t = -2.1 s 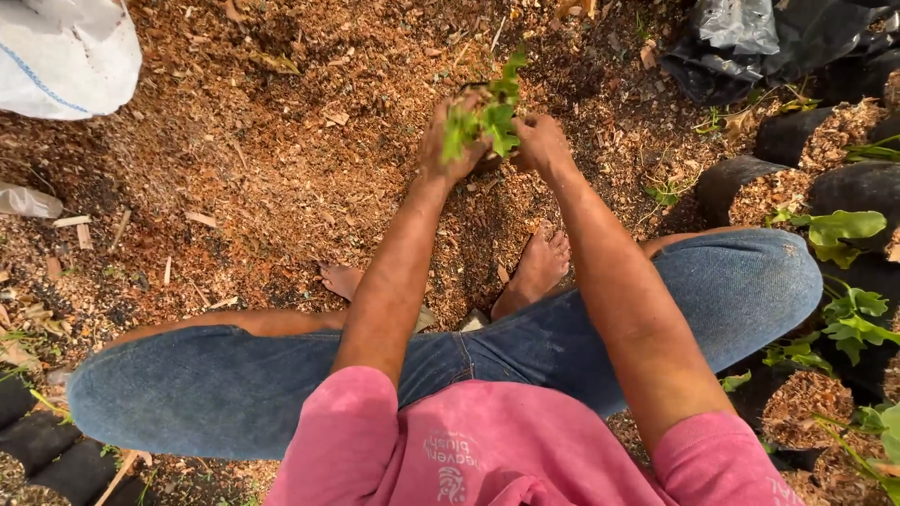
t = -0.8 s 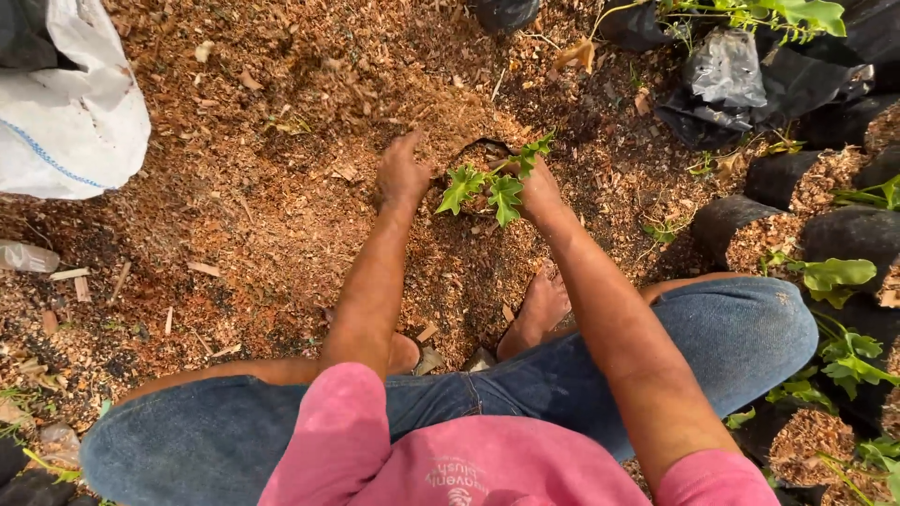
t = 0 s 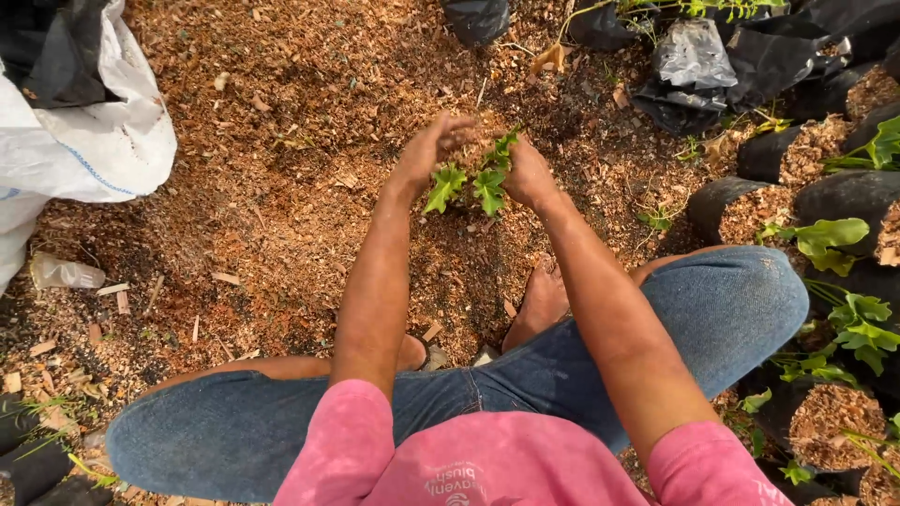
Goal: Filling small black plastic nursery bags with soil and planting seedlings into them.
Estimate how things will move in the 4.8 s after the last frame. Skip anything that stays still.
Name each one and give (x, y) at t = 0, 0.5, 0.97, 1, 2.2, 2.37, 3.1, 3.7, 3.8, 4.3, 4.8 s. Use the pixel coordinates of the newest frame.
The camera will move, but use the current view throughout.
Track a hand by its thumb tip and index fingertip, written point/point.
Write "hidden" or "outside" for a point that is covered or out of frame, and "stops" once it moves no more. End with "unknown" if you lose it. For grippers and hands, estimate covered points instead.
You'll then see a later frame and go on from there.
leafy seedling in black nursery bag: (475, 166) (476, 172) (475, 179) (475, 179) (497, 166) (500, 159) (508, 171) (857, 133) outside outside (777, 417)
left hand: (453, 107)/(479, 123) (454, 172)/(441, 145) (438, 218)/(429, 182) (440, 223)/(432, 191) (457, 186)/(450, 184) (426, 259)/(424, 262) (385, 169)/(392, 127) (308, 166)/(313, 119) (297, 167)/(304, 118) (285, 195)/(288, 143) (331, 217)/(335, 181)
right hand: (494, 168)/(495, 146) (489, 180)/(500, 140) (502, 183)/(494, 135) (497, 184)/(493, 138) (506, 182)/(506, 155) (504, 178)/(498, 162) (494, 170)/(503, 186) (834, 155)/(801, 145) (857, 258)/(825, 237) (731, 391)/(727, 381) (719, 389)/(689, 382)

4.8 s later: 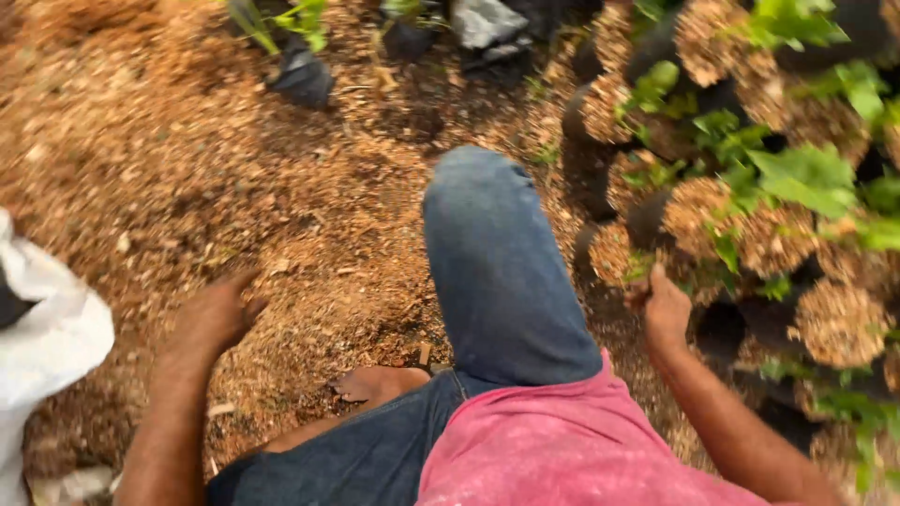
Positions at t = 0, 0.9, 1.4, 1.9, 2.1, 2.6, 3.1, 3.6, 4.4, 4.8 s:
flattened black plastic nursery bag: outside outside (22, 242) (300, 150) (311, 147) hidden hidden hidden hidden hidden
left hand: (267, 303)/(258, 273) (198, 251)/(206, 263) (67, 281)/(51, 273) (292, 200)/(290, 202) (268, 206)/(261, 194) (143, 270)/(136, 251) outside (9, 333)/(11, 334) (100, 315)/(90, 300) (3, 323)/(8, 323)
right hand: (661, 260)/(641, 270) (336, 153)/(344, 150) (320, 201)/(315, 187) (321, 121)/(325, 120) (340, 112)/(342, 108) outside (321, 35)/(318, 25) (285, 78)/(281, 71) (269, 121)/(267, 112) (288, 157)/(281, 140)

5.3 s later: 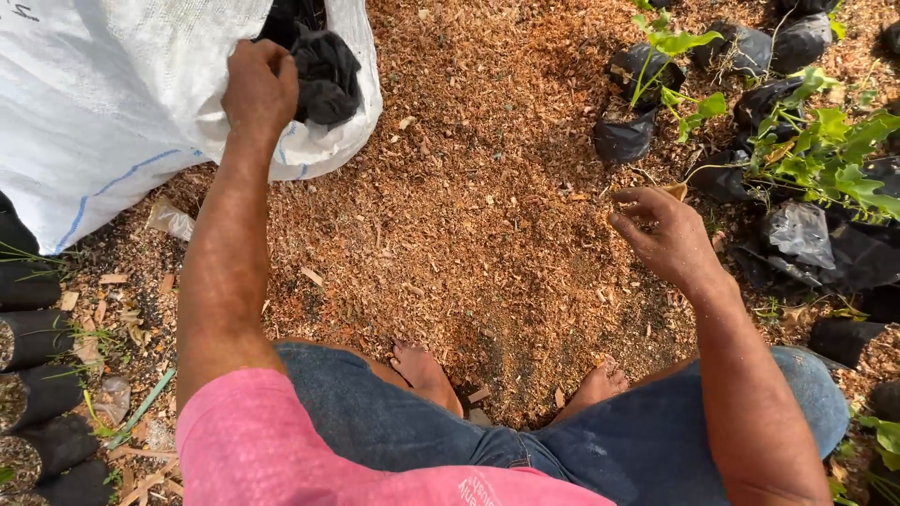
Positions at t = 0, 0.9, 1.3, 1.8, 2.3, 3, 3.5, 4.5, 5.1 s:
black plastic nursery bag: (323, 77) (619, 231) (633, 261) (646, 239) (566, 225) (570, 248) (562, 240) (572, 247) (548, 251)
left hand: (291, 59)/(293, 65) (584, 199)/(572, 176) (598, 315)/(593, 276) (555, 186)/(547, 162) (587, 259)/(592, 263) (558, 260)/(560, 254) (530, 272)/(532, 260) (590, 262)/(586, 234) (565, 278)/(568, 257)
right hand: (609, 219)/(611, 200) (630, 231)/(623, 230) (664, 245)/(662, 225) (668, 238)/(667, 228) (558, 266)/(560, 252) (626, 225)/(619, 230) (608, 236)/(607, 230) (614, 234)/(609, 233) (559, 260)/(555, 249)

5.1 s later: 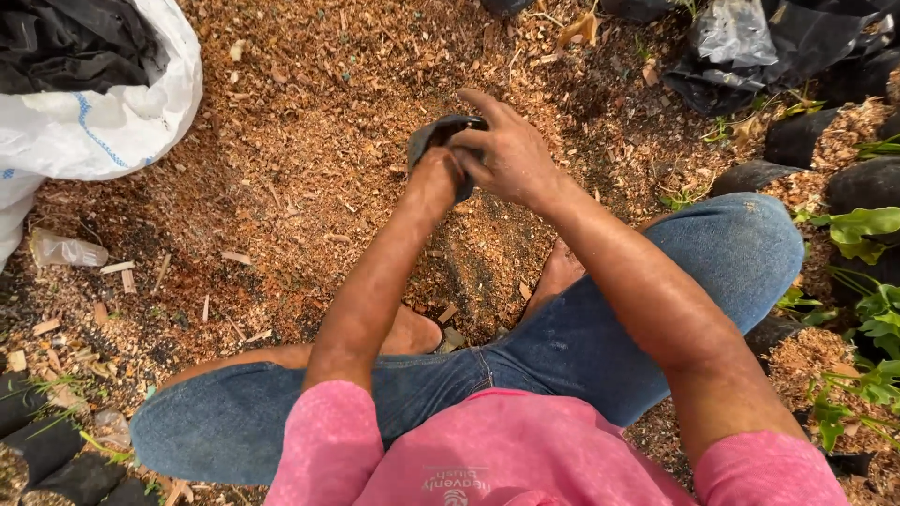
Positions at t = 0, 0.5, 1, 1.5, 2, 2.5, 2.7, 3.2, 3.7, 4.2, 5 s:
black plastic nursery bag: (444, 152) (473, 158) (473, 157) (477, 169) (479, 161) (480, 154) (484, 157) (505, 155) (499, 146) (495, 148) (506, 158)
left hand: (485, 173)/(484, 147) (302, 132)/(247, 95) (345, 181)/(316, 148) (464, 134)/(470, 133) unknown
right hand: (458, 158)/(452, 148) (518, 158)/(496, 139) (511, 145)/(494, 135) (501, 174)/(487, 155) unknown

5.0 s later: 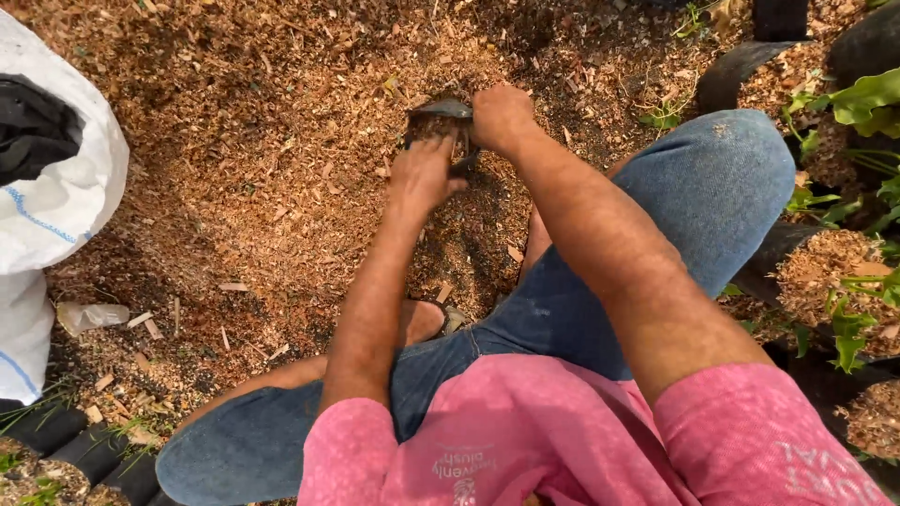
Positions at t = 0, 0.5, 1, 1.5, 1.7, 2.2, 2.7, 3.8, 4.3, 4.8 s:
black plastic nursery bag: (442, 135) (446, 139) (430, 146) (418, 151) (430, 146) (427, 139) (435, 157) (440, 166) stops
left hand: (460, 187)/(450, 150) (442, 165)/(442, 151) (381, 197)/(382, 178) (399, 192)/(402, 189) (413, 178)/(424, 175) (434, 165)/(440, 169) (446, 185)/(455, 190) (424, 228)/(426, 199) (399, 39)/(389, 12) (385, 4)/(387, 8)
right hand: (471, 128)/(491, 130) (467, 120)/(479, 125) (420, 171)/(428, 161) (451, 139)/(465, 137) (463, 126)/(470, 124) (445, 138)/(451, 139) (450, 147)/(468, 143) (447, 133)/(460, 136) (420, 68)/(428, 85) (423, 15)/(460, 7)

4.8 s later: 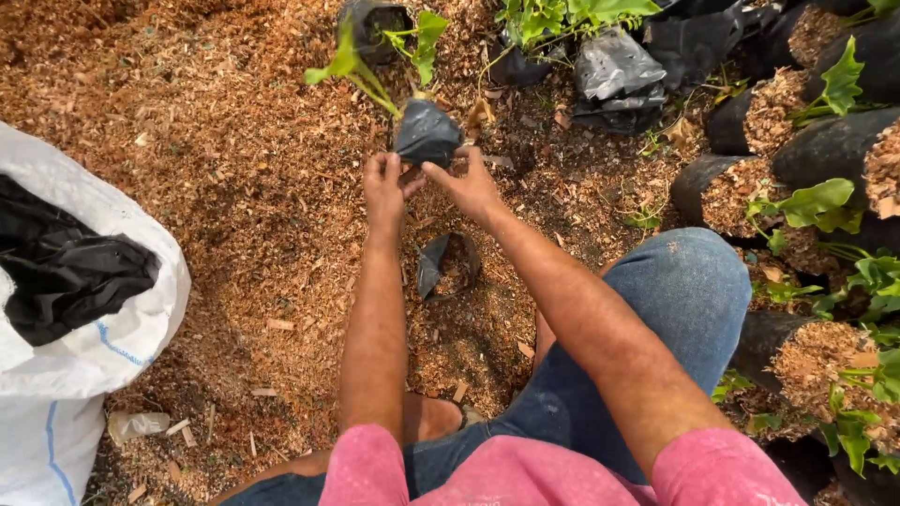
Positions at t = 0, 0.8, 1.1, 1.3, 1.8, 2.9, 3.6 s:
long-stemmed seedling with root ball: (416, 121) (353, 269) (366, 262) (371, 255) (378, 258) (400, 226) (415, 237)
small worn black plastic seedling bag: (426, 136) (377, 264) (388, 257) (399, 240) hidden hidden hidden
left hand: (394, 156)/(396, 158) (357, 258)/(361, 257) (362, 254)/(373, 250) (346, 261)/(362, 254) (337, 262)/(351, 250) (431, 246)/(359, 200) (404, 253)/(407, 247)
right hand: (422, 165)/(454, 152) (393, 282)/(392, 227) (425, 264)/(409, 224) (447, 223)/(429, 208) (407, 245)/(409, 185) (408, 228)/(411, 182) (411, 269)/(402, 215)

